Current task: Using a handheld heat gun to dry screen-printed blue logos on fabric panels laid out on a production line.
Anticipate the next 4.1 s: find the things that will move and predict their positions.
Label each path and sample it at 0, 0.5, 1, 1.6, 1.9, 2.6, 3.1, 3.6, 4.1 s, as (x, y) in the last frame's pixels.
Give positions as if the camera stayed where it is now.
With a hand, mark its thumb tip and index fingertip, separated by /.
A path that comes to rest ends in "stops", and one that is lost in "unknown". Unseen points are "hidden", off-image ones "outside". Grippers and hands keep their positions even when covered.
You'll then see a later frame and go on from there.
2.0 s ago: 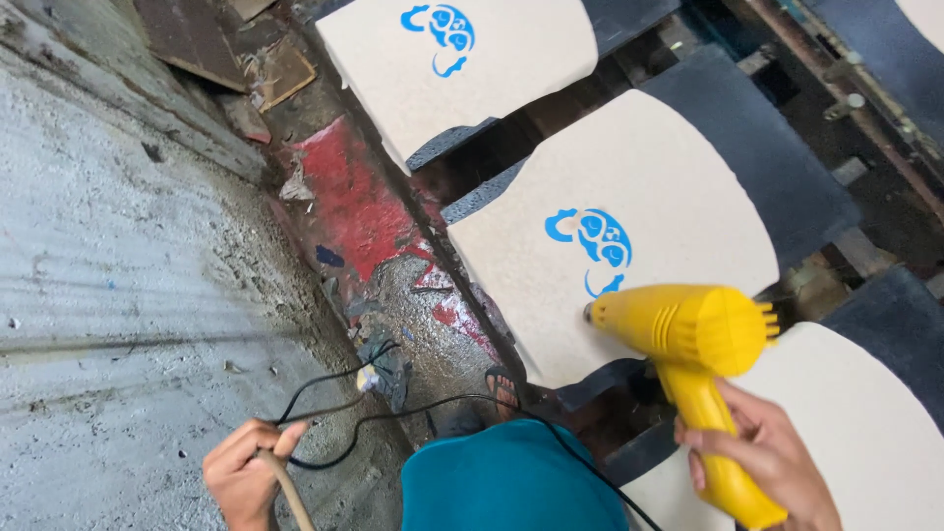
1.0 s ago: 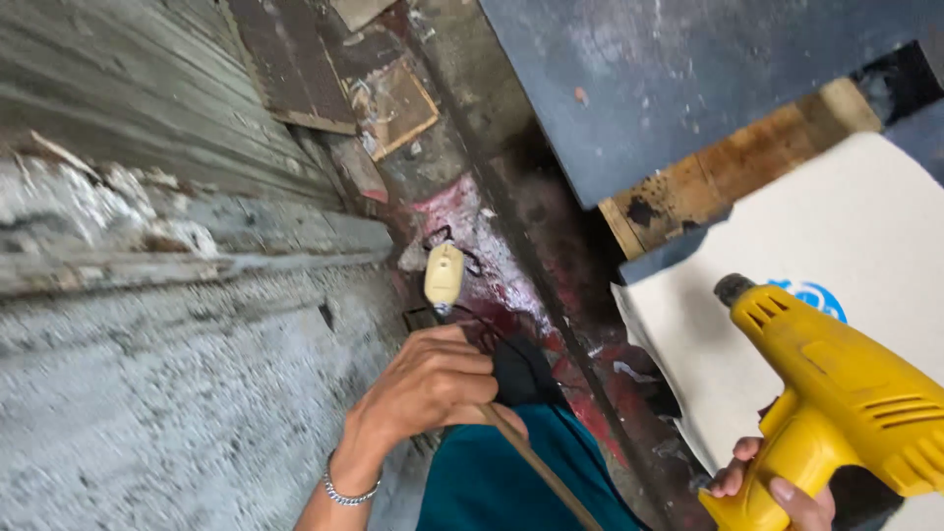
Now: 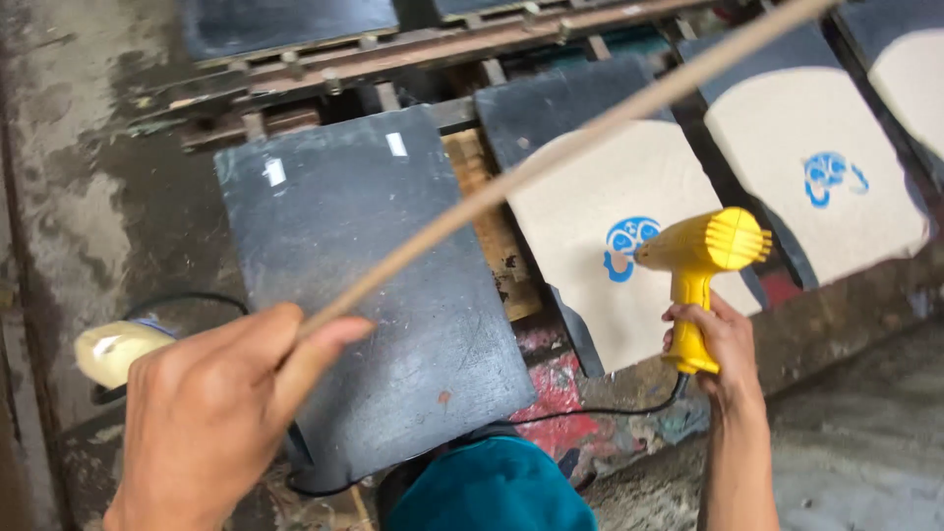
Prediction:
yellow heat gun: (698, 258) (695, 261) (674, 262) (668, 245) (678, 259) (675, 260) (715, 255) (687, 227) (688, 200)
tan extension cord with cream socket: (494, 192) (452, 137) (432, 127) (441, 147) (465, 179) (513, 205) (509, 207) (551, 183) (569, 176)
left hand: (352, 336)/(268, 380) (319, 236)/(292, 279) (330, 217)/(298, 258) (338, 234)/(310, 283) (352, 261)/(313, 293) (373, 295)/(322, 318) (369, 293)/(327, 315) stops
right hand: (675, 312)/(675, 305) (683, 314)/(681, 276) (678, 322)/(666, 281) (675, 303)/(658, 275) (690, 316)/(669, 280) (690, 319)/(668, 287) (720, 315)/(698, 276) (699, 282)/(681, 269) (685, 253)/(674, 235)

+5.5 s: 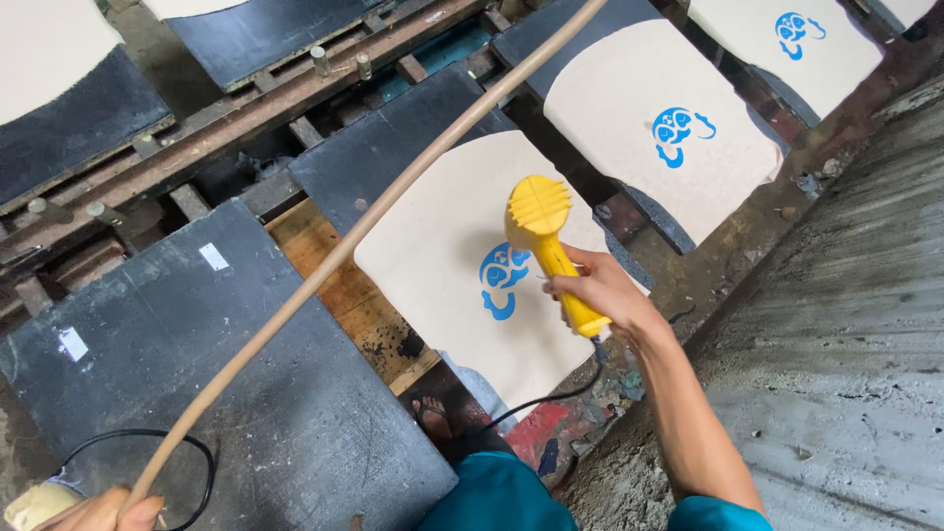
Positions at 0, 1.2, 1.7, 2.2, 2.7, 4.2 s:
yellow heat gun: (540, 229) (566, 233) (590, 250) (591, 232) (604, 259) (521, 276)
tan extension cord with cream socket: (347, 243) (365, 246) (355, 247) (347, 250) (354, 257) (342, 278)
left hand: (153, 479)/outside (179, 466)/outside (176, 467)/outside (170, 476)/outside (184, 477)/outside (180, 495)/outside
right hand: (550, 292)/(536, 261) (573, 294)/(558, 265) (599, 308)/(584, 287) (598, 292)/(585, 270) (615, 317)/(599, 298) (552, 330)/(527, 302)

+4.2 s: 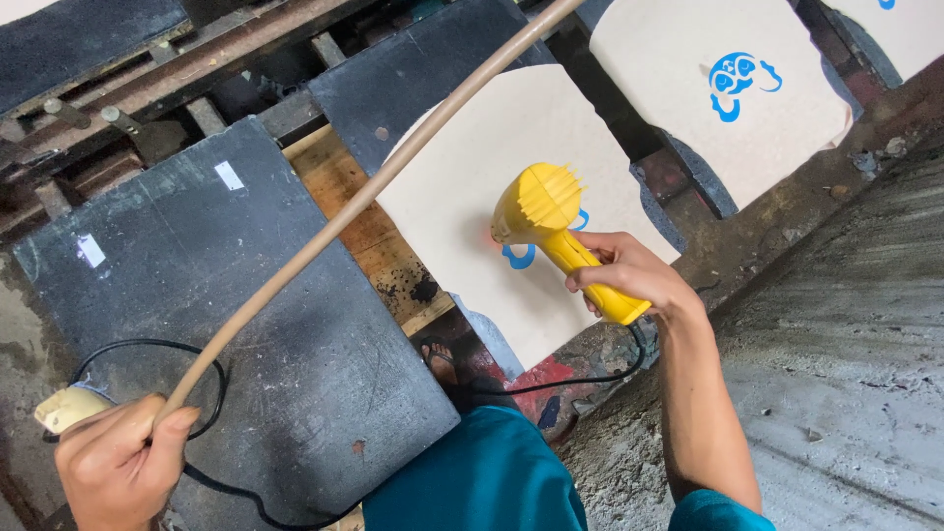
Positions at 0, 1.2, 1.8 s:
yellow heat gun: (543, 221) (424, 279) (272, 369)
tan extension cord with cream socket: (354, 207) hidden (537, 218)
right hand: (570, 281)/(547, 250) (445, 358)/(433, 279) (328, 448)/(351, 356)

